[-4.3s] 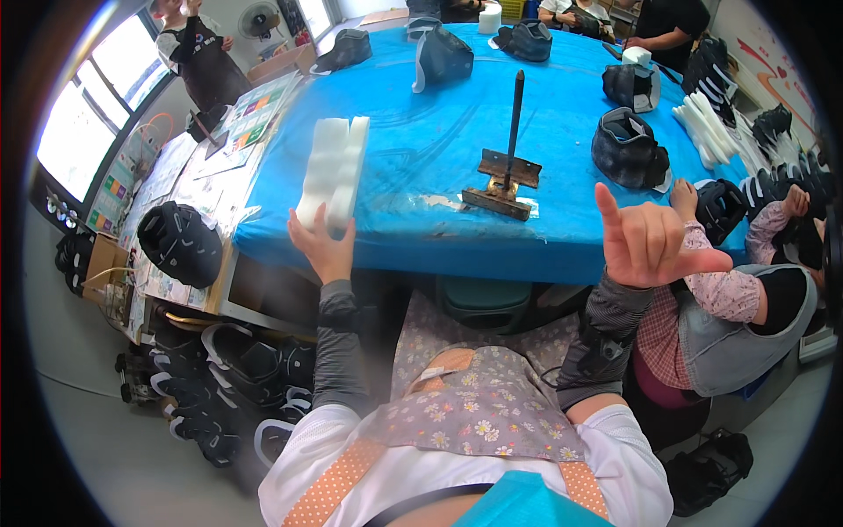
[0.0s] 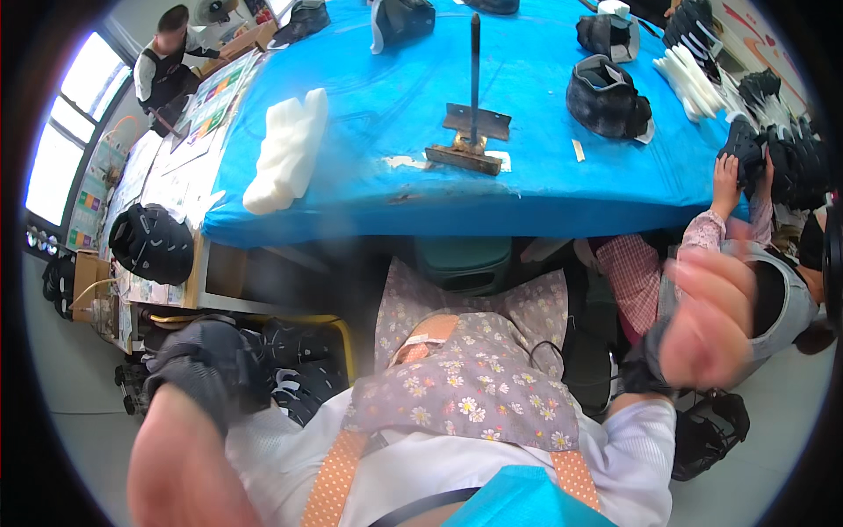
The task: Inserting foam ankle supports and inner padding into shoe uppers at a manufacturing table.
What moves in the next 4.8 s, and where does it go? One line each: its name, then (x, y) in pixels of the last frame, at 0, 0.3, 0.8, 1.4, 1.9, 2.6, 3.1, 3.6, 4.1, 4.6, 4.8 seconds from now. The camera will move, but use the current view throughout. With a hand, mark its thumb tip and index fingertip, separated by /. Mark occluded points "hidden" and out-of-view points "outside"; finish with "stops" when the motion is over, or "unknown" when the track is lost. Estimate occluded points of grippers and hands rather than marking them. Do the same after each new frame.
rusty metal stand with upright rod: (470, 140) (470, 140) (470, 140) (470, 140) (470, 140) (470, 140) (470, 140) (473, 138) (465, 284) (446, 287) (447, 289)
teal plastic stool: (462, 262) (462, 262) (462, 262) (465, 264) (461, 270) (454, 275) (451, 284) (422, 313) stops
right hand: (694, 340)/(695, 304) (519, 269)/(515, 261) (509, 267)/(503, 259) (504, 242)/(507, 226) (486, 258)/(495, 247) (487, 299)/(494, 295) (496, 317)/(504, 310) (473, 84)/(479, 67) (471, 186)/(469, 183) (444, 278)/(453, 281) (449, 281)/(463, 285)

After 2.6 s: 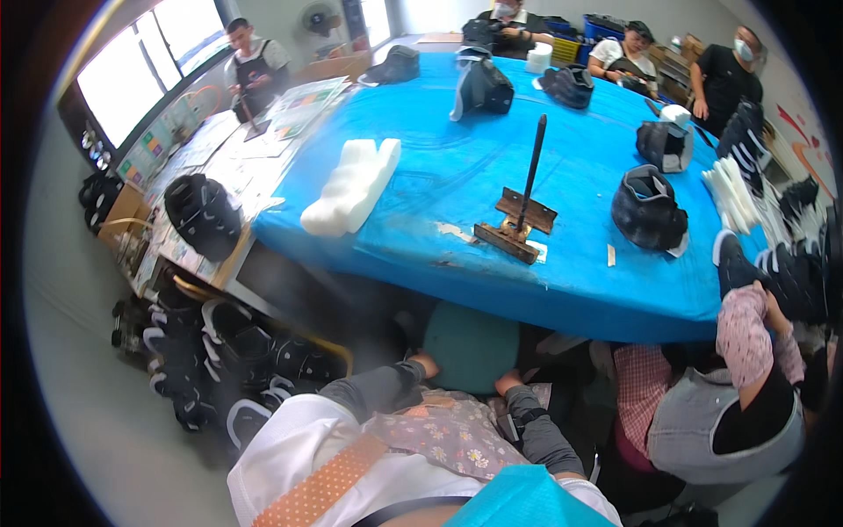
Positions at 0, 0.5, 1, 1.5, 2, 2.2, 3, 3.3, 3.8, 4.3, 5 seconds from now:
rusty metal stand with upright rod: (518, 224) (518, 224) (526, 226) (476, 352) (459, 354) (459, 356) (466, 361) stops
teal plastic stool: (470, 347) (466, 352) (435, 364) stops
white wavy foam strip: hidden hidden hidden hidden hidden hidden hidden (377, 180) (385, 221) (392, 250) (605, 287)
white wavy foam strip: hidden hidden hidden hidden hidden hidden hidden (365, 181) (376, 226) (397, 316) (374, 204)
left hand: (439, 364)/(429, 355) (425, 372)/(423, 359) (415, 339)/(416, 335) (409, 340)/(411, 337) (406, 339)/(408, 336) (408, 341)/(410, 338) (347, 221)/(351, 188) (369, 226)/(352, 198) (400, 292)/(390, 263) (427, 344)/(386, 323) (360, 237)/(342, 226)
right hand: (494, 379)/(502, 377) (496, 397)/(506, 392) (539, 176)/(549, 161) (511, 268)/(510, 265) (461, 345)/(468, 351) (464, 349)/(476, 357) (505, 367)/(503, 365) (451, 288)/(454, 269) (403, 295)/(404, 245) (428, 328)/(429, 286) (635, 357)/(637, 346)

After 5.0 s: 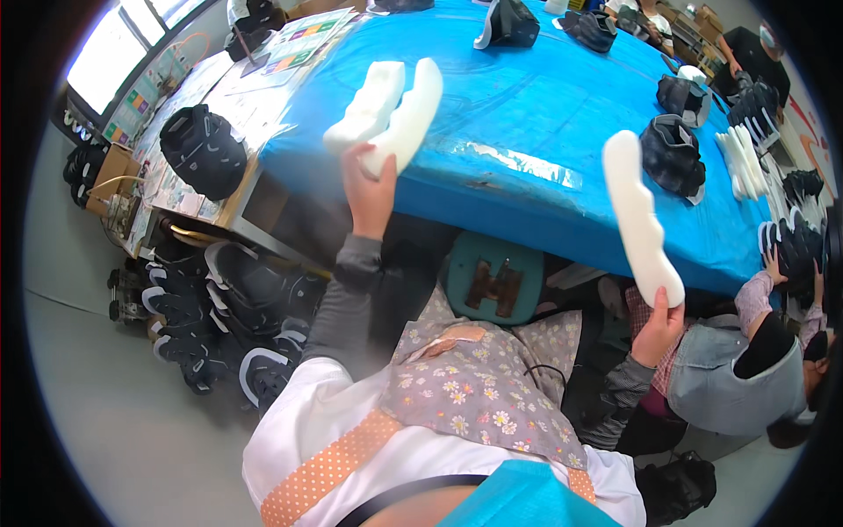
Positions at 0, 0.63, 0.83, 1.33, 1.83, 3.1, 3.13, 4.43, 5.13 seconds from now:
white wavy foam strip: (637, 217) (592, 221) (571, 224) (524, 240) (535, 218) (566, 232) (572, 226) (606, 138) (595, 161)
left hand: (394, 155)/(374, 143) (379, 147)/(365, 128) (393, 153)/(372, 131) (459, 186)/(461, 149) (517, 268)/(534, 208) (506, 192)/(503, 152) (503, 181)/(499, 145) (484, 155)/(478, 132) (482, 154)/(476, 132)
right hand: (665, 286)/(665, 277) (638, 283)/(641, 268) (629, 283)/(630, 266) (601, 275)/(599, 258) (535, 263)/(564, 208) (584, 243)/(590, 224) (590, 238)/(597, 220) (626, 140)/(621, 137) (609, 161)/(608, 157)

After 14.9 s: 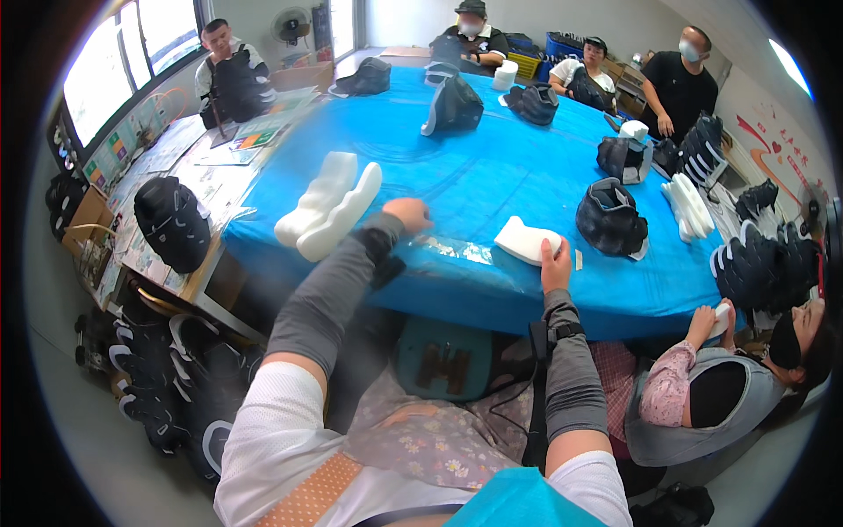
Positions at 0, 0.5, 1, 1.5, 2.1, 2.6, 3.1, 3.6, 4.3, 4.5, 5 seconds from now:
white wavy foam strip: (526, 242) (519, 240) (511, 240) (508, 241) (536, 238) (555, 269) (526, 300) (552, 250) (412, 241) (424, 264) (468, 278)
black shoe upper with gray lining: (453, 107) (453, 107) (455, 103) (446, 104) (484, 194) (480, 263) (472, 261) (468, 273) (499, 289) (499, 279) (472, 304)
left hand: (428, 216)/(423, 209) (440, 122)/(416, 114) (449, 117)/(435, 107) (431, 108)/(428, 112) (427, 204)/(426, 190) (493, 349)/(503, 328) (441, 195)/(446, 192) (424, 251)/(401, 229) (430, 252)/(433, 240) (429, 250)/(430, 235) (428, 263)/(429, 242)
right hand: (545, 237)/(551, 232) (536, 238)/(548, 232) (529, 239)/(542, 233) (525, 240)/(537, 233) (551, 235)/(560, 234) (574, 291)/(556, 272) (548, 322)/(534, 302) (571, 266)/(566, 255) (439, 256)/(442, 242) (458, 280)/(465, 259) (485, 303)/(503, 275)

